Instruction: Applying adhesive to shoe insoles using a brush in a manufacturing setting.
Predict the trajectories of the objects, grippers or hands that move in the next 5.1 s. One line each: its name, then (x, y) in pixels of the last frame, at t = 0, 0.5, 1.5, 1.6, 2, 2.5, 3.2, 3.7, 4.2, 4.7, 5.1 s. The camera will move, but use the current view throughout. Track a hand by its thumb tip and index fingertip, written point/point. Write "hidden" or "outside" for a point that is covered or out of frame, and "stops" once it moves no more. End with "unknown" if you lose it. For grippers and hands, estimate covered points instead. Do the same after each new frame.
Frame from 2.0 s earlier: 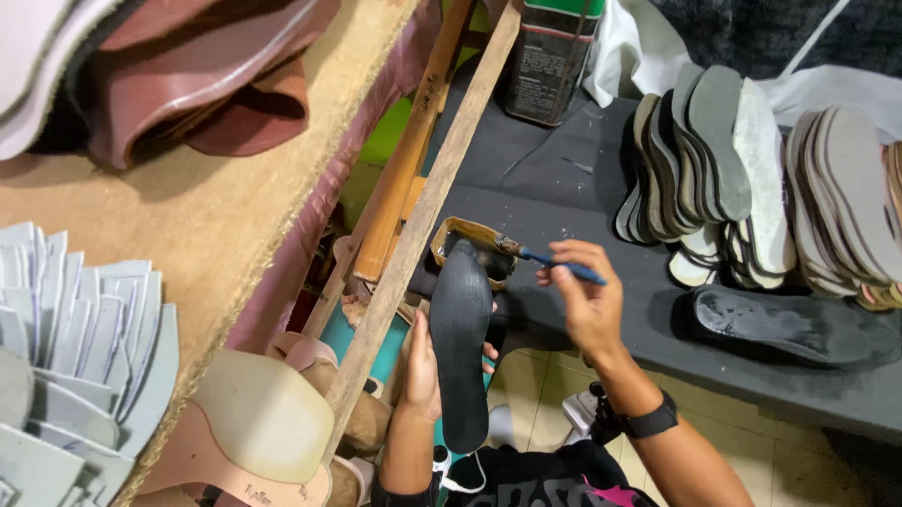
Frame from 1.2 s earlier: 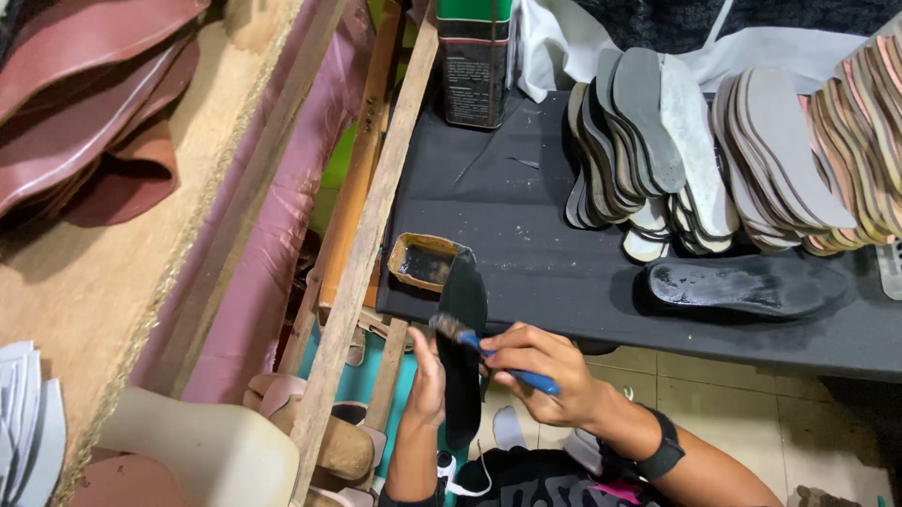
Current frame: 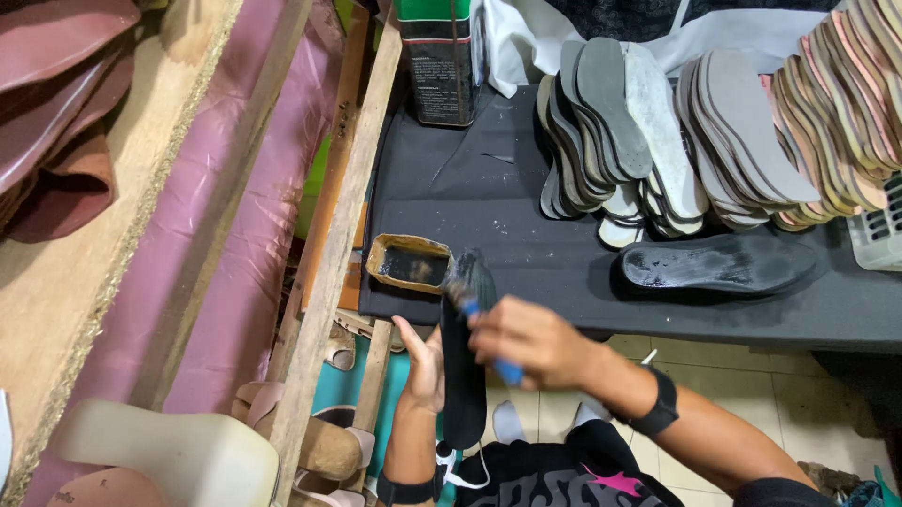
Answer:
black insole: (464, 349) (471, 354) (476, 344) (486, 343) (504, 319) (505, 305) (487, 297) (477, 280) (471, 276) (477, 281) (488, 284)
blue-handled glue brush: (482, 330) (501, 341) (522, 376) (538, 353) (550, 346) (550, 354) (585, 366) (561, 411) (589, 413) (569, 437) (558, 434)
left hand: (393, 319)/(473, 305) (388, 324)/(481, 312) (428, 304)/(491, 297) (454, 307)/(501, 294) (478, 283)/(536, 294) (472, 276)/(524, 275) (451, 265)/(505, 257) (443, 252)/(495, 240) (433, 254)/(482, 233) (442, 255)/(492, 241) (453, 258)/(503, 245)
right hand: (493, 372)/(477, 340) (503, 365)/(494, 345) (529, 402)/(522, 391) (546, 365)/(540, 355) (551, 366)/(547, 350) (549, 377)/(545, 367) (586, 382)/(583, 370) (557, 441)/(558, 422) (587, 434)/(584, 418) (582, 474)/(571, 453) (567, 467)/(557, 445)

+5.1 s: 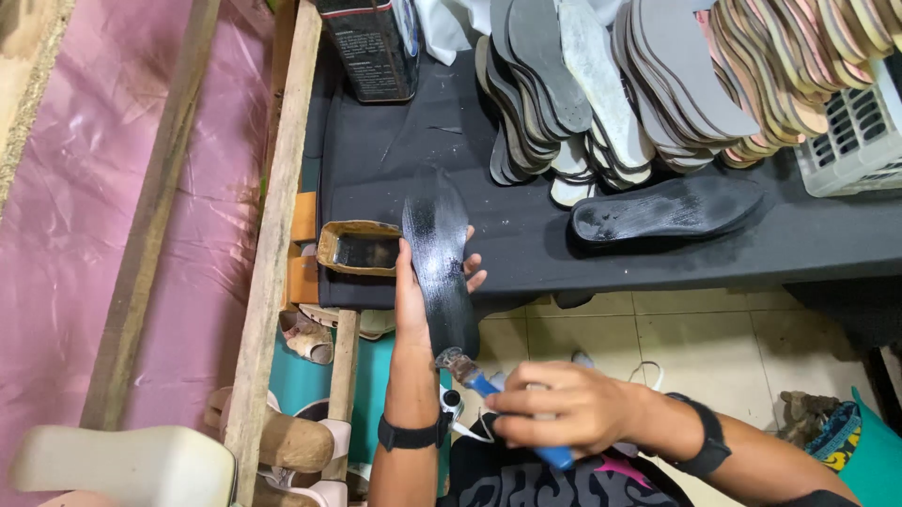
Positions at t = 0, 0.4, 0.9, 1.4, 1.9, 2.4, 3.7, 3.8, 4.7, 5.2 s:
black insole: (441, 265) (434, 263) (480, 281) (472, 282) (490, 289) (501, 298) (620, 284) (632, 290) (646, 312) (636, 314)
blue-handled glue brush: (505, 407) (556, 391) (538, 320) (514, 410) (566, 279) (585, 292) (731, 276) (748, 240) (787, 230) (786, 240)
left hand: (401, 242)/(453, 223) (394, 244)/(445, 224) (441, 261)/(501, 258) (435, 259)/(485, 249) (457, 265)/(509, 262) (471, 274)/(505, 257) (593, 255)/(616, 242) (608, 260)/(629, 251) (620, 283)/(640, 271) (607, 288)/(630, 274)
right hand: (515, 438)/(502, 418) (560, 411)/(552, 401) (545, 328)/(537, 318) (521, 442)/(510, 425) (562, 299)/(561, 283) (591, 304)/(584, 292) (735, 293)/(732, 280) (750, 250)/(744, 239) (778, 241)/(789, 228) (789, 247)/(791, 235)

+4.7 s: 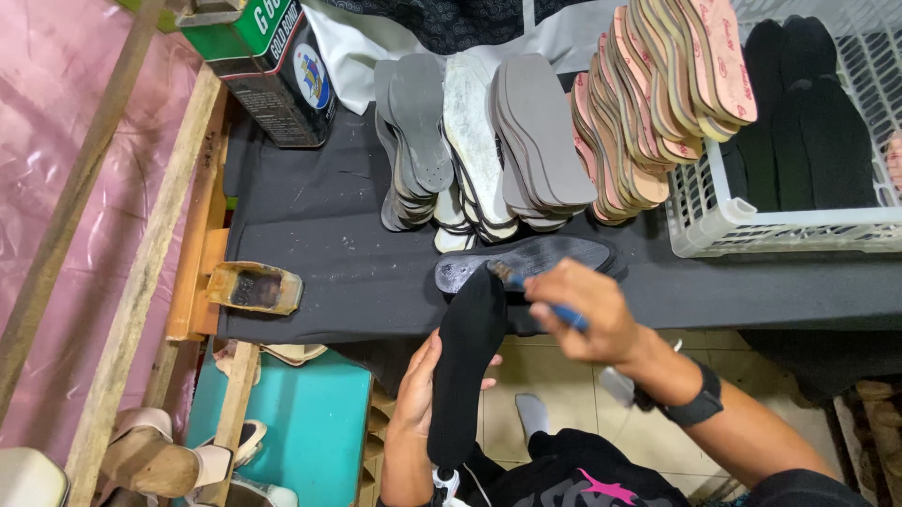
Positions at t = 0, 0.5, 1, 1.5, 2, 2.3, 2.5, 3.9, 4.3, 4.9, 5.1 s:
black insole: (464, 363) (457, 364) (433, 367) (387, 361) (339, 354) (310, 342) (295, 338) (255, 322) (270, 328) (252, 359) (249, 366)
blue-handled glue brush: (538, 296) (546, 304) (502, 320) (349, 372) (283, 320) (200, 432) (203, 391) (156, 425) (193, 365) (315, 319) (326, 311)
left hand: (435, 334)/(469, 322) (427, 339)/(460, 324) (407, 338)/(442, 326) (363, 331)/(399, 326) (316, 326)/(357, 320) (280, 316)/(326, 313) (266, 312)/(309, 307) (218, 309)/(256, 292) (235, 315)/(273, 298) (214, 344)/(257, 325) (212, 353)/(250, 332)
right hand: (534, 305)/(536, 295) (552, 311)/(549, 299) (523, 321)/(514, 313) (390, 391)/(382, 379) (342, 322)/(332, 309) (267, 451)/(256, 438) (271, 395)/(266, 386) (233, 435)/(222, 423) (262, 370)/(252, 358) (358, 306)/(358, 299) (375, 297)/(375, 294)

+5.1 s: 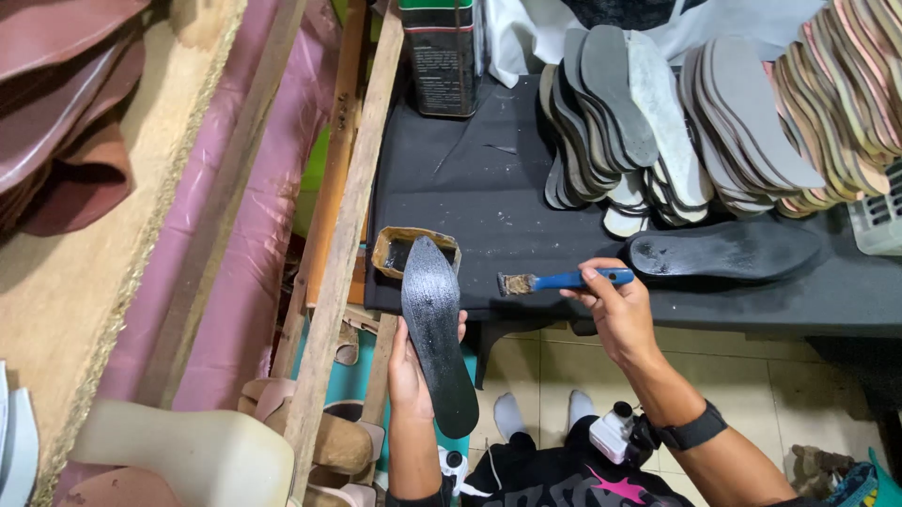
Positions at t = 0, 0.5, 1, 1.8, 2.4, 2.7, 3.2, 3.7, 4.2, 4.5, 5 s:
black insole: (437, 335) (424, 348) (422, 353) (775, 328) outside outside outside (887, 90) outside outside outside
blue-handled glue brush: (564, 280) (449, 239) (435, 250) stops
left hand: (400, 319)/(433, 299) (388, 340)/(414, 313) (384, 345)/(407, 313) (782, 286)/(819, 296) outside outside outside outside outside outside outside
right hand: (588, 270)/(582, 268) (454, 264)/(444, 246) (455, 319)/(434, 284) (867, 334)/(859, 305) outside outside outside outside outside outside outside

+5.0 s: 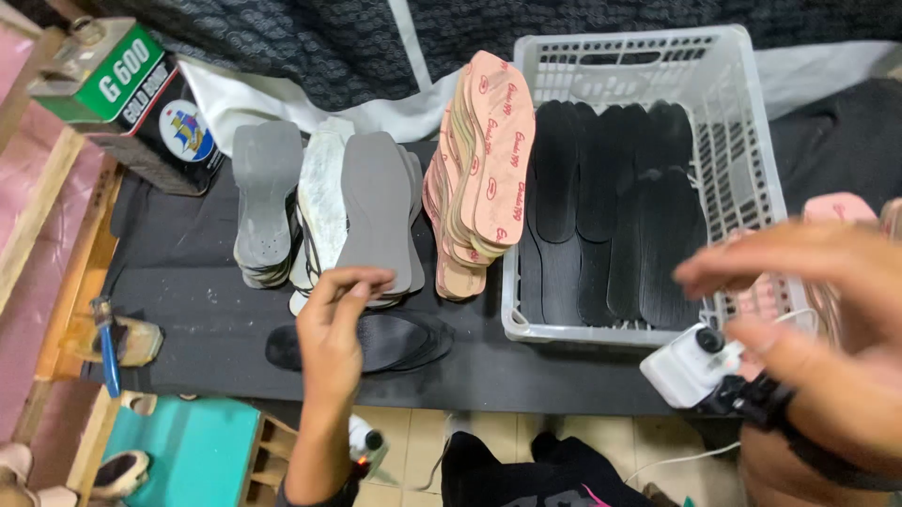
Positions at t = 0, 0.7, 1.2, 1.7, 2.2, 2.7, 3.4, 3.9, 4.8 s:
blue-handled glue brush: (106, 346) (106, 346) (106, 346) (106, 346) (106, 346) (106, 346) (106, 366) (83, 371) (88, 380)
black insole: (366, 342) (366, 342) (366, 342) (347, 348) (346, 349) (192, 435) (86, 489) (86, 471) (95, 461)
left hand: (361, 285)/(376, 277) (251, 349)/(250, 333) (269, 375)/(256, 343) (282, 375)/(255, 339) (268, 380)/(250, 356) (125, 438)/(201, 435) (17, 482)/(80, 454) (23, 460)/(80, 434) (34, 451)/(85, 426)
right hand: (740, 323)/(721, 262) (403, 349)/(408, 317) (372, 374)/(372, 334) (382, 370)/(388, 326) (390, 363)/(398, 330) (164, 398)/(167, 381) (103, 400)/(49, 394) (42, 396)/(23, 391) (51, 401)/(37, 395)

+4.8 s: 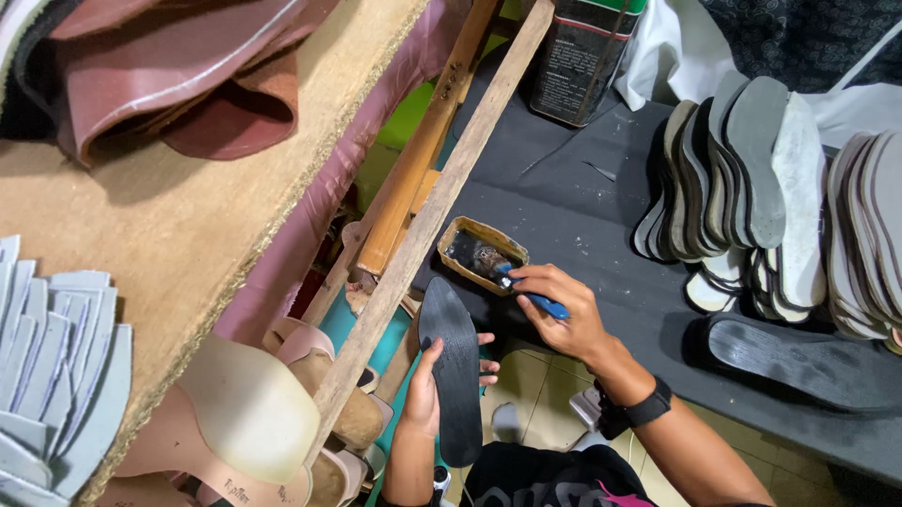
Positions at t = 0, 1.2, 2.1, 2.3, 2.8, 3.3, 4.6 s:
blue-handled glue brush: (521, 284) (570, 331) (592, 402) (592, 456) (611, 417) (632, 450) (623, 482)
black insole: (452, 369) (519, 368) (544, 382) (546, 385) (573, 382) (560, 358) (538, 327)
left hand: (437, 338)/(475, 330) (493, 325)/(537, 319) (479, 333)/(565, 323) (472, 337)/(569, 330) (537, 317)/(628, 344) (522, 297)/(597, 325) (504, 270)/(571, 274)
right hand: (518, 297)/(517, 286) (576, 360)/(575, 341) (602, 438)/(598, 421) (604, 496)/(599, 480) (622, 453)/(621, 438) (640, 488)/(638, 473) outside

